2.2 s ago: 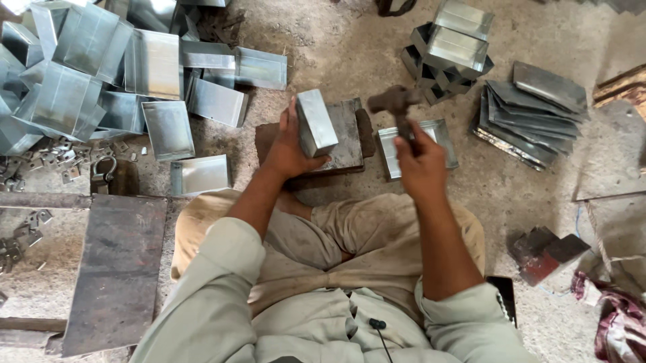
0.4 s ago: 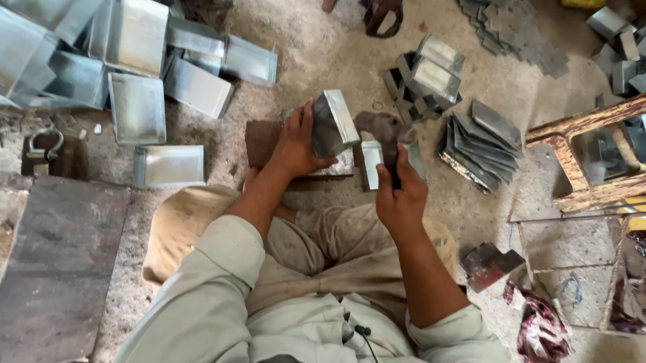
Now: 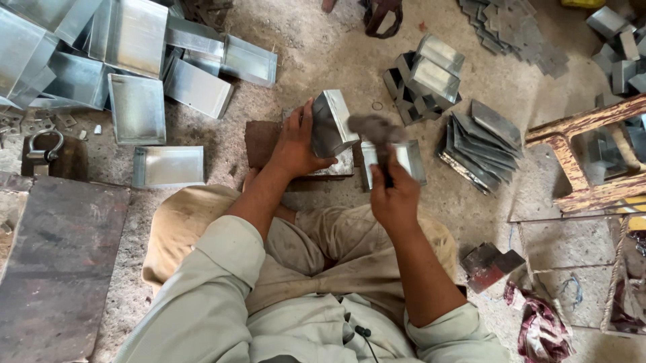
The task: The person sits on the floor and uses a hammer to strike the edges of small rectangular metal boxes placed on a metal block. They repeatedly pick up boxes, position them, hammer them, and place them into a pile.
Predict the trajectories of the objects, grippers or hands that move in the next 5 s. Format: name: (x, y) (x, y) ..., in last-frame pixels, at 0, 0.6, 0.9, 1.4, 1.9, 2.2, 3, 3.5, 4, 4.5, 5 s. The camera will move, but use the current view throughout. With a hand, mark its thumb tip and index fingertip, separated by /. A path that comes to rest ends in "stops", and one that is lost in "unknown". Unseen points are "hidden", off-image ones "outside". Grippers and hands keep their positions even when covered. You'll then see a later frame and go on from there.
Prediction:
ball-peen hammer: (383, 151) (388, 176) (386, 179) (392, 178) (528, 180) (382, 144) (365, 148) (365, 162) (369, 164) (360, 169) (340, 174)
shallow rectangular metal box: (333, 123) (308, 137) (309, 151) (304, 145) (310, 138) (306, 140) (300, 140) (295, 142) (296, 144) (282, 155) hidden
left hand: (334, 163)/(309, 98) (331, 147)/(295, 116) (323, 168)/(323, 127) (302, 131)/(304, 121) (317, 135)/(322, 129) (314, 135)/(320, 129) (308, 139)/(313, 129) (312, 161)/(297, 113) (298, 177)/(296, 118) (285, 190)/(278, 126) unknown
right hand: (370, 168)/(380, 150) (387, 170)/(385, 172) (389, 172)/(386, 175) (392, 171)/(390, 171) (482, 175)/(493, 166) (384, 157)/(395, 133) (366, 163)/(372, 143) (362, 173)/(365, 160) (363, 175)/(368, 163) (356, 169)/(356, 153) (334, 179)/(349, 151)

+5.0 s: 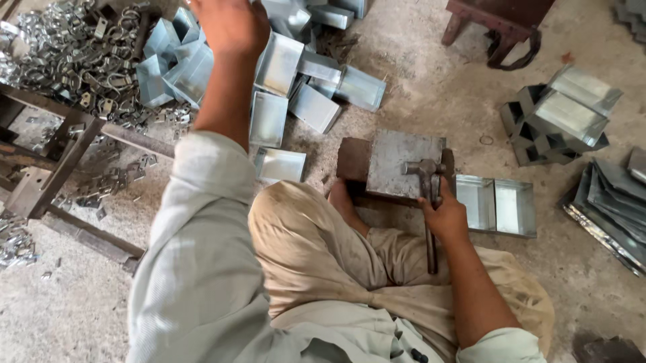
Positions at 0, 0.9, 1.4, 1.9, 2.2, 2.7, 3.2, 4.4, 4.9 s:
ball-peen hammer: (428, 197) (416, 214) (416, 214) (416, 214) (423, 209) (548, 178) (477, 175) (461, 203) (435, 179)
shallow rectangular metal box: (475, 203) (468, 204) (472, 195) (401, 162) (379, 162) (386, 159) (390, 161) (391, 174) (393, 172)
right hand: (419, 200)/(442, 177) (472, 211)/(500, 209) (462, 214)/(462, 208) (483, 189)/(495, 179) (421, 210)/(439, 195) (523, 199)/(552, 185) (481, 195)/(502, 170) (455, 217)/(462, 204) (435, 200)/(447, 177)

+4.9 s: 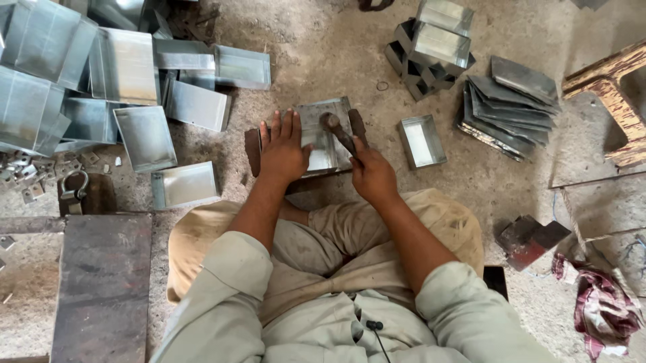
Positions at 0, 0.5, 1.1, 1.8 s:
ball-peen hammer: (346, 141) (407, 130) (485, 167) (442, 126)
shallow rectangular metal box: (306, 147) (303, 146) (290, 169) (299, 120)
left hand: (312, 148)/(295, 116) (313, 177)/(300, 117) (306, 159)/(272, 132) (327, 161)/(270, 97)
right hand: (353, 162)/(356, 137) (397, 151)/(414, 127) (443, 176)/(450, 164) (432, 158)/(444, 148)

